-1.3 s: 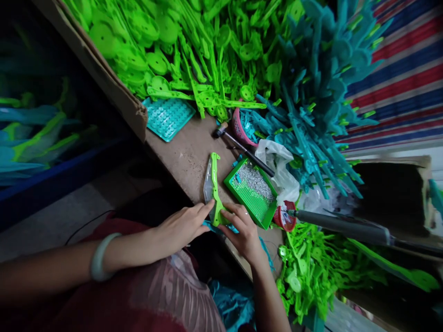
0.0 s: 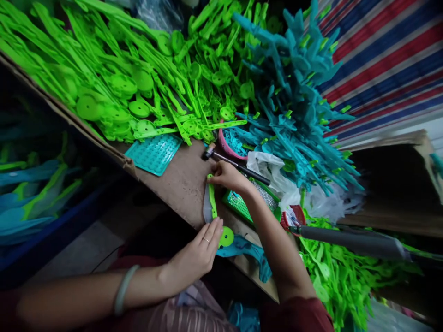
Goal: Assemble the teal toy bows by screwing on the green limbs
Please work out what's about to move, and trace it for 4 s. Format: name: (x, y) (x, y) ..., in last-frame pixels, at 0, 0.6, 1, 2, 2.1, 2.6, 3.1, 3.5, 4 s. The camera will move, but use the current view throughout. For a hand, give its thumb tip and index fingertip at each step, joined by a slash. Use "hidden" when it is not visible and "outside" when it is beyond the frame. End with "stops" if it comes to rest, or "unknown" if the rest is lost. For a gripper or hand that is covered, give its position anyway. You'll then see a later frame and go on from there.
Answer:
grey electric screwdriver: (354, 242) (354, 242) (354, 242) (315, 210) (315, 210) (320, 210) (301, 251) (279, 300) (304, 200)
left hand: (212, 251)/(223, 230) (218, 213)/(213, 201) (218, 207)/(204, 212) (212, 241)/(228, 237) (214, 240)/(228, 239) (223, 242)/(235, 241) (227, 244)/(234, 243) (224, 242)/(236, 240) (227, 240)/(236, 240)
right hand: (207, 182)/(211, 176) (213, 183)/(218, 176) (259, 224)/(267, 211) (287, 202)/(291, 196) (285, 202)/(291, 196) (291, 203)/(298, 194) unknown

